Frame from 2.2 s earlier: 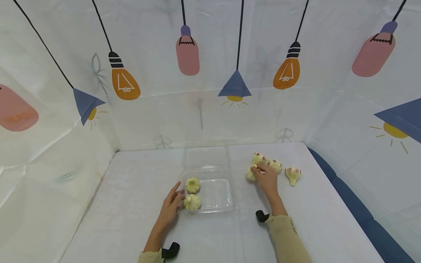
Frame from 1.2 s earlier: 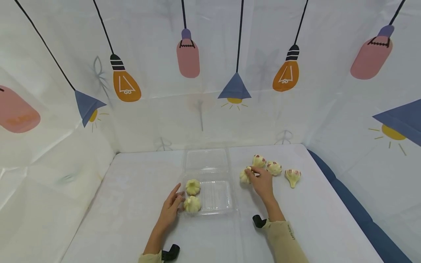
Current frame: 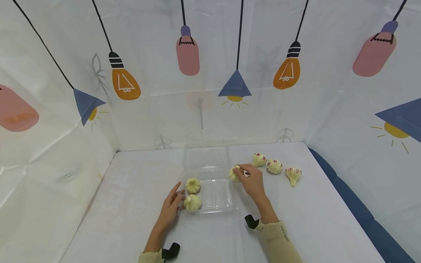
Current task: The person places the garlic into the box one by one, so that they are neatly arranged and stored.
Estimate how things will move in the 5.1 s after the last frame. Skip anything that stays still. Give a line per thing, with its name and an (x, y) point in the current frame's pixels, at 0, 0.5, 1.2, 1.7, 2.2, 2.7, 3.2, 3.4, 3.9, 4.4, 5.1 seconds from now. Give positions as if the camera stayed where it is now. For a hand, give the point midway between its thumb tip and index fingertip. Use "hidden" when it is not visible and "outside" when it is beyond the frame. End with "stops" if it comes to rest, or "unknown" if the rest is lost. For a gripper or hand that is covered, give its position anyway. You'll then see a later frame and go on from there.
white garlic bulb: (235, 174) (229, 177) (217, 182) (210, 185) stops
right hand: (236, 170) (230, 172) (216, 179) (208, 181) (205, 180) (204, 181) (205, 181) (206, 182) (206, 180) (206, 180) (209, 175)

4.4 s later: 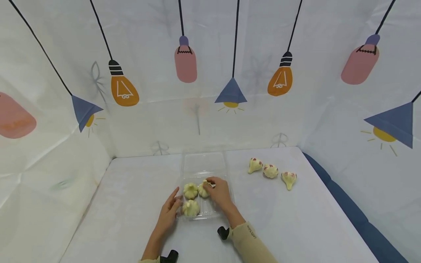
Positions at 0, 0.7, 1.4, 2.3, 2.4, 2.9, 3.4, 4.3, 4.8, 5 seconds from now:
white garlic bulb: (255, 165) (255, 165) (255, 165) (255, 165) (255, 165) (253, 165) (253, 163) (246, 164) (248, 165) (249, 166)
right hand: (204, 185) (206, 179) (227, 158) (249, 153) (250, 154) (252, 160) (251, 162) (247, 159) (250, 160) (253, 160)

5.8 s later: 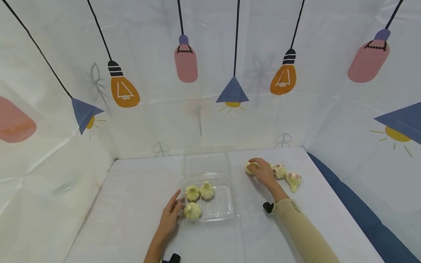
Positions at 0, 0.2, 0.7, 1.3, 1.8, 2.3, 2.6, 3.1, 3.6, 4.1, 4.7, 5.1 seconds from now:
white garlic bulb: (252, 169) (251, 170) (251, 172) (250, 174) (247, 174) (243, 176) (239, 179) (231, 185) (224, 191) (219, 196) (214, 201) (211, 203)
right hand: (250, 165) (250, 166) (251, 166) (249, 167) (247, 168) (243, 170) (239, 174) (230, 181) (223, 188) (218, 193) (212, 198) (209, 200)

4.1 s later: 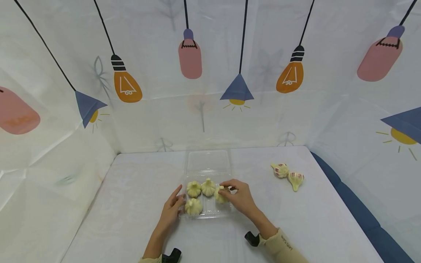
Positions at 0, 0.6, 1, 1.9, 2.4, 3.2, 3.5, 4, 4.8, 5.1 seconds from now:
white garlic bulb: (221, 194) (216, 199) (213, 202) (210, 203) stops
right hand: (220, 192) (214, 196) (211, 198) (207, 200) (207, 201) (207, 203) (207, 204) (209, 201) (236, 184) (251, 176)

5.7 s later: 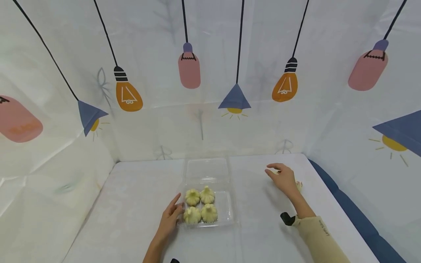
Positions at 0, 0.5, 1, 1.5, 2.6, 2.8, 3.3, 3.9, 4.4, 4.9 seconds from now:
white garlic bulb: (278, 177) (278, 177) (278, 178) (278, 178) (260, 176) (259, 175) (262, 178) (258, 184) (252, 185) (246, 185)
right hand: (269, 169) (277, 169) (277, 171) (277, 173) (260, 175) (260, 173) (262, 176) (260, 179) (253, 179) (247, 179)

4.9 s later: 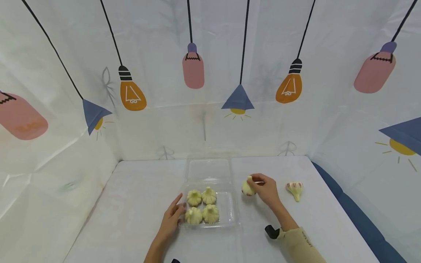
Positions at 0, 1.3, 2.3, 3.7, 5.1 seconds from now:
white garlic bulb: (249, 186) (232, 187) (226, 191) (226, 193) (224, 194)
right hand: (250, 181) (233, 181) (226, 185) (227, 188) (228, 191)

